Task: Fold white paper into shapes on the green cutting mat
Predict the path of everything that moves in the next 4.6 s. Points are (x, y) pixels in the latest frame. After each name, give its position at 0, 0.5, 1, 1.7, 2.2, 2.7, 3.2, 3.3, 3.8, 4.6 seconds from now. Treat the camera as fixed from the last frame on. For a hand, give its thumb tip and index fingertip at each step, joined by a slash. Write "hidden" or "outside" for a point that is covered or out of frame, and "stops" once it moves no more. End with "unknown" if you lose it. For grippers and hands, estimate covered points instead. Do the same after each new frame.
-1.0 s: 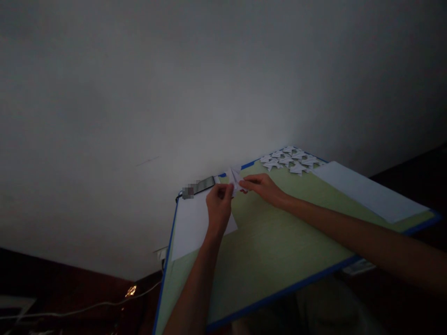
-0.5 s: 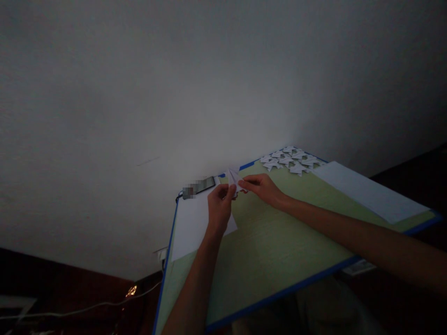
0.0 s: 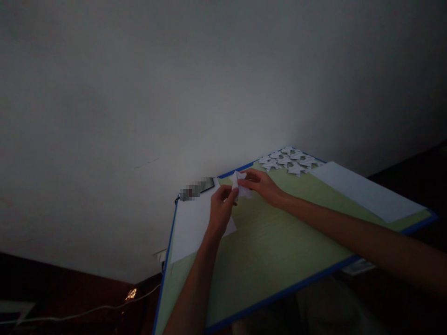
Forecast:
white folded paper star: (240, 185) (241, 186) (243, 198) (247, 199) stops
left hand: (240, 188)/(238, 192) (240, 190)/(235, 189) (241, 201)/(243, 198) (242, 204)/(245, 198) (240, 203)/(246, 198) (241, 204)/(245, 200) (240, 203)/(242, 199) (241, 203)/(240, 195) (246, 206)/(241, 186) (235, 197)/(239, 194)
right hand: (238, 181)/(238, 176) (239, 183)/(239, 173) (245, 194)/(241, 193) (250, 200)/(241, 199) (249, 197)/(241, 198) (250, 198)/(243, 199) (250, 197)/(242, 188) (250, 198)/(241, 190) (249, 201)/(240, 180) (260, 200)/(242, 197)

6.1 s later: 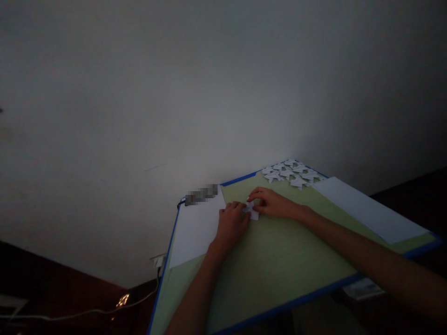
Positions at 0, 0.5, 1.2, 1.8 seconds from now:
right hand: (255, 207)/(246, 203) (256, 209)/(251, 210) (255, 210)/(252, 213) (258, 210)/(249, 208)

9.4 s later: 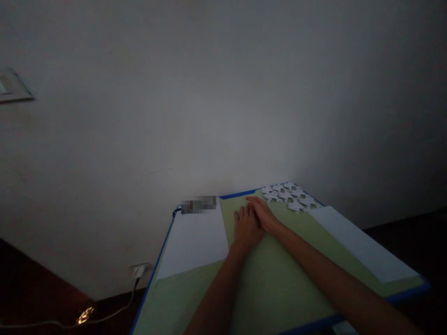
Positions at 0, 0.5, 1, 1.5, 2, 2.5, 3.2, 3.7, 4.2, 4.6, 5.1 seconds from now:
white folded paper star: hidden (245, 231) (245, 231) (246, 210) (244, 211) (247, 201) (243, 202) (245, 200) (242, 200) (241, 205) (242, 204)
left hand: (263, 222)/(257, 207) (234, 198)/(238, 200) (232, 202)/(231, 201) (248, 205)/(246, 208) (246, 206)/(245, 208) (237, 196)/(241, 205) (244, 201)/(240, 202) (246, 203)/(239, 201) (239, 198)/(233, 199) stops

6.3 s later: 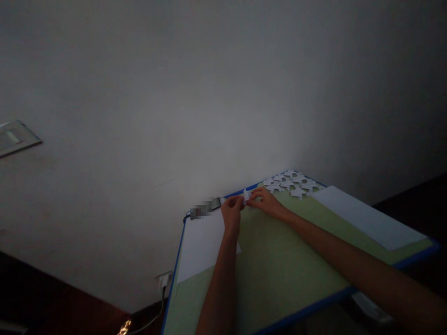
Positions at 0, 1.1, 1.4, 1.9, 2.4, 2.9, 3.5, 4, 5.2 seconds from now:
white folded paper star: (248, 197) (248, 196) (249, 195) (248, 198) (244, 203) (242, 203) stops
right hand: (247, 202)/(250, 203) (248, 197)/(251, 192) (247, 200)/(249, 186) (249, 195)/(248, 187) (246, 201)/(246, 195) (246, 198)/(247, 198) (246, 201)/(248, 200) (247, 205)/(241, 201) (248, 202)/(244, 203)

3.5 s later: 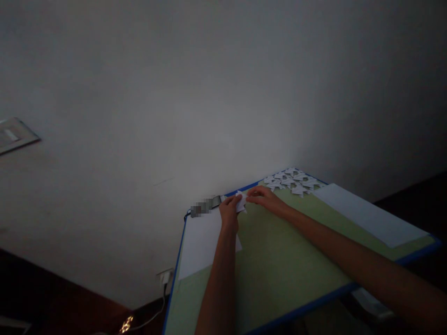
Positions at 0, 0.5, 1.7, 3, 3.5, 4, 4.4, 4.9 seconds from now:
right hand: (246, 199)/(248, 198) (246, 203)/(241, 198) (248, 199)/(244, 201) (247, 194)/(249, 183) (247, 191)/(249, 194) (246, 192)/(250, 195) (247, 192)/(247, 188) (246, 193)/(248, 188)

